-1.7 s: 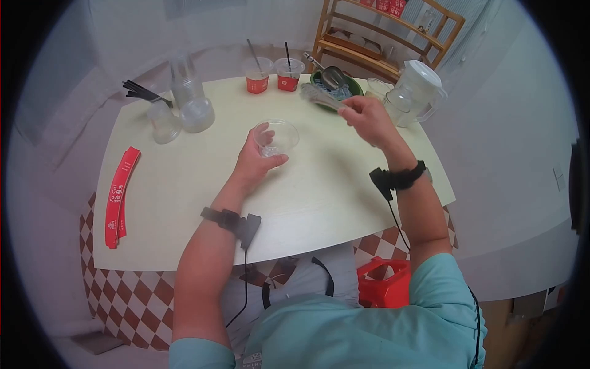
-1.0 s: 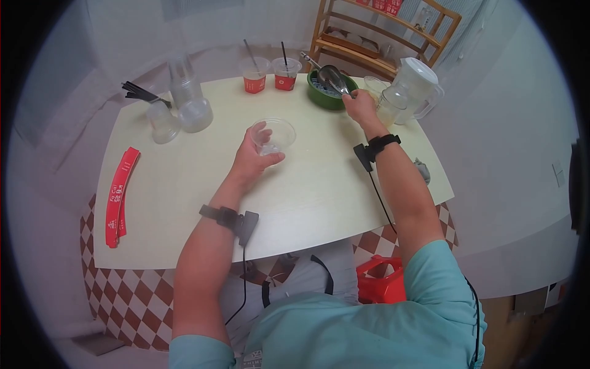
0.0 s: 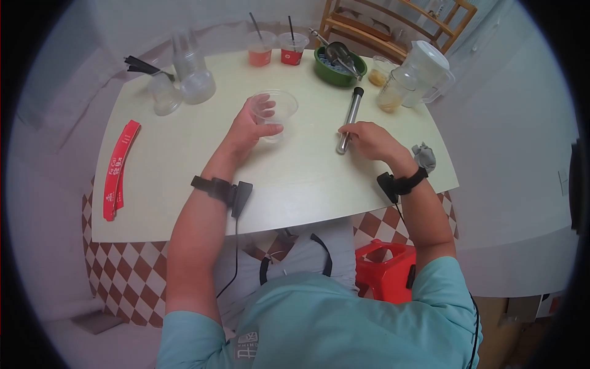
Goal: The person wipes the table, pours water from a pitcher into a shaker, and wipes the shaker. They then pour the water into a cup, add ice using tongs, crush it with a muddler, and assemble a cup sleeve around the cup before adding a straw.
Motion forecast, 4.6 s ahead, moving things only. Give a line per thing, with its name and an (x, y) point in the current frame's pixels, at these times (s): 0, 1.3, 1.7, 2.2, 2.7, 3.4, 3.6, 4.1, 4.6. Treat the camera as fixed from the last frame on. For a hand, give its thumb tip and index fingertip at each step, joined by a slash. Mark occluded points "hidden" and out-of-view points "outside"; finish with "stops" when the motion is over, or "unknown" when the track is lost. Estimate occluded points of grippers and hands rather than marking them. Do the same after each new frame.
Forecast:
clear plastic cup: (274, 112) (262, 110) (261, 106) (261, 108) (256, 106) (258, 108) stops
steel muddler with black tip: (350, 120) (309, 53) (295, 64) (297, 68) (286, 71) stops
left hand: (281, 127)/(267, 96) (270, 135)/(258, 87) (265, 129)/(258, 85) (265, 129)/(260, 88) (260, 122)/(257, 86) (260, 124)/(257, 86) (263, 124)/(260, 90) (260, 125)/(255, 85) (264, 129)/(258, 88)
right hand: (352, 140)/(344, 135) (295, 56)/(304, 42) (299, 42)/(309, 40) (287, 57)/(300, 45) (297, 37)/(304, 42) (297, 41)/(305, 42) (288, 48)/(301, 43) (294, 44)/(303, 41) (277, 64)/(288, 48)

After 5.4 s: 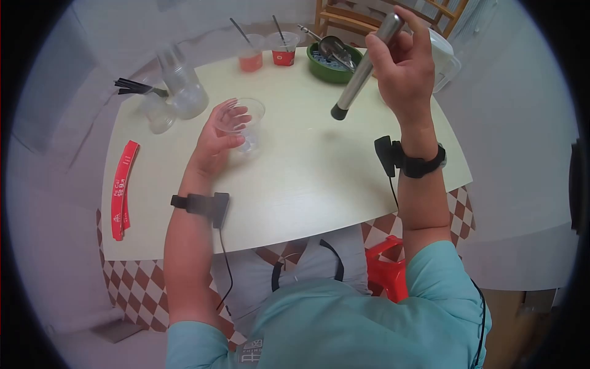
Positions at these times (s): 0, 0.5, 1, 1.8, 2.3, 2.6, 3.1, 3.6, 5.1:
steel muddler with black tip: (367, 66) (381, 86) (365, 86) stops
clear plastic shaker: (397, 81) (397, 81) (397, 81) (402, 84) (408, 100) (385, 127) (306, 119) (318, 116) (258, 124)
small clear shaker cap: hidden hidden (411, 62) (412, 70) (421, 80) (407, 97) (314, 78) (316, 76) (196, 114)
left hand: (241, 140)/(238, 101) (241, 141)/(239, 103) (246, 146)/(242, 104) (252, 148)/(237, 102) (239, 145)/(232, 101) (222, 142)/(224, 100) (196, 115)/(195, 104) (320, 92)/(315, 59) (196, 111)/(199, 98)
right hand: (371, 41)/(396, 13) (389, 91)/(402, 84) (368, 104)/(377, 101) (393, 72)/(425, 73) (402, 85)/(424, 81) (386, 119)/(402, 98) (302, 115)/(317, 79) (306, 117)/(318, 78) (286, 127)/(295, 82)

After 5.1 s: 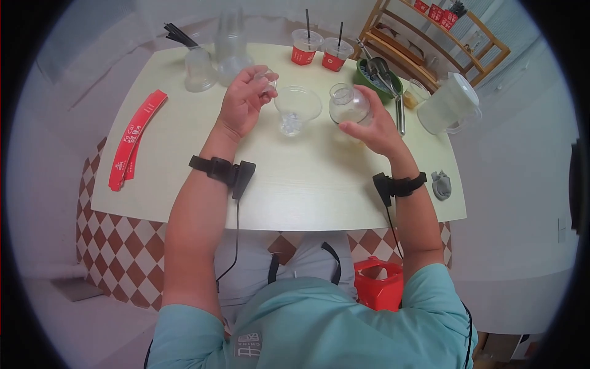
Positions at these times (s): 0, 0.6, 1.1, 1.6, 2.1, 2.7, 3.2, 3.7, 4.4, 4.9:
clear plastic shaker: (351, 110) (345, 99) (344, 98) (343, 97) (343, 97) (355, 109) (357, 112) (358, 114) (363, 118) (428, 154)
small clear shaker cap: (265, 81) (266, 83) (265, 83) (265, 84) (265, 83) (265, 82) (284, 74) (379, 82) (380, 92) (452, 138)
left hand: (261, 79)/(265, 69) (263, 79)/(266, 72) (263, 79)/(266, 71) (264, 79)/(267, 71) (263, 80)/(266, 71) (267, 84)/(268, 69) (288, 84)/(285, 62) (380, 93)/(379, 70) (258, 70)/(259, 77) (271, 88)/(273, 83)
right hand: (344, 124)/(357, 88) (340, 117)/(340, 77) unknown

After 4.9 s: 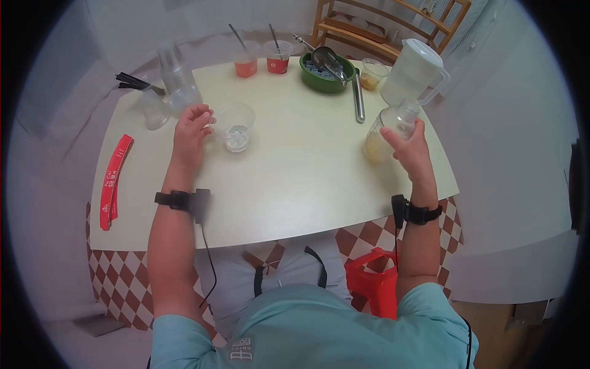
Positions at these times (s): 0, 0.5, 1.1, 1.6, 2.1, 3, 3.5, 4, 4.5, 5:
clear plastic cup: (235, 126) (235, 126) (235, 126) (249, 129) (251, 129) stops
clear plastic shaker: (388, 135) (383, 97) (384, 92) stops
small clear shaker cap: (409, 111) (395, 80) (397, 72) stops
clear plastic cup lid: hidden hidden hidden hidden hidden hidden hidden (190, 79) (257, 122) (255, 121)
left hand: (204, 113)/(207, 108) (212, 120)/(213, 110) (215, 121)/(218, 110) (226, 128)/(228, 113) (227, 129)/(230, 113) (195, 96)/(187, 86) (197, 95)/(186, 87) (199, 91)/(190, 76) (263, 147)/(261, 119) (261, 144)/(256, 114)
right hand: (382, 129)/(406, 118) (378, 82)/(405, 84) (288, 120)/(295, 108) (262, 140)/(262, 113) (256, 146)/(262, 113) (257, 147)/(263, 114) (258, 147)/(263, 114) (257, 147)/(262, 115) (258, 147)/(260, 118) (264, 136)/(266, 103)

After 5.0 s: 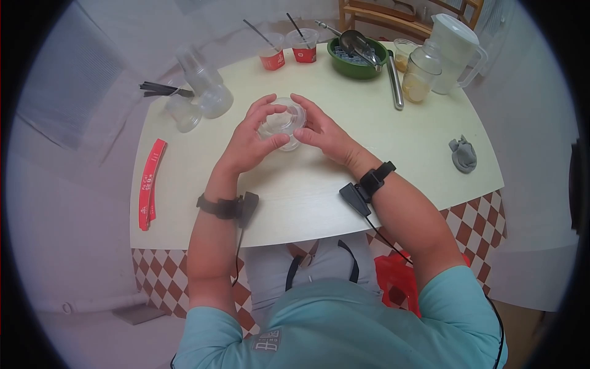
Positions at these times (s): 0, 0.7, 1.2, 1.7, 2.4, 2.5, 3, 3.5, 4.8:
left hand: (290, 141)/(283, 110) (283, 140)/(275, 96) (274, 136)/(273, 99) (276, 134)/(270, 96) (284, 132)/(267, 94) (281, 131)/(267, 94) (286, 136)/(266, 94) (201, 95)/(200, 93) (130, 91)/(123, 89)
right hand: (292, 133)/(293, 97) (293, 132)/(294, 99) (294, 120)/(297, 97) (289, 128)/(295, 98) (295, 117)/(300, 94) (295, 117)/(300, 94) (290, 128)/(299, 96) stops

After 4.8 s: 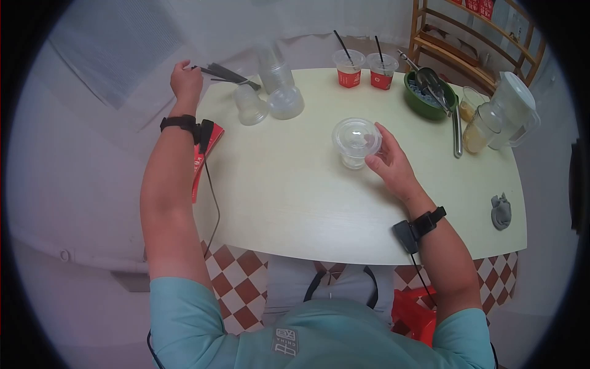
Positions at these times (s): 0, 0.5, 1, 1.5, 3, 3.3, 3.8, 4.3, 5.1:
clear plastic cup: (356, 146) (356, 146) (355, 146) (356, 146) (357, 147) (358, 147) (357, 145) (353, 145) (353, 132)
clear plastic cup lid: (357, 137) (357, 136) (356, 137) (356, 137) (358, 137) (359, 136) (358, 135) (354, 135) (354, 121)
black straw: (217, 74) (218, 73) (198, 49) (339, 113) (348, 129) (349, 125) (350, 124) (347, 127) (348, 109)
left hand: (197, 68)/(189, 63) (200, 65)/(199, 59) (178, 45)/(171, 40) (309, 84)/(301, 54) (348, 127)/(349, 121) (353, 128)/(351, 120) (360, 156)/(349, 113) (358, 158)/(344, 112) (352, 146)/(332, 109)
right hand: (366, 156)/(377, 125) (365, 157)/(376, 125) (365, 156)/(376, 125) (365, 157)/(376, 125) (364, 157)/(375, 126) (365, 157)/(374, 126) (368, 153)/(376, 124) (372, 146)/(374, 127) (376, 146)/(373, 145)

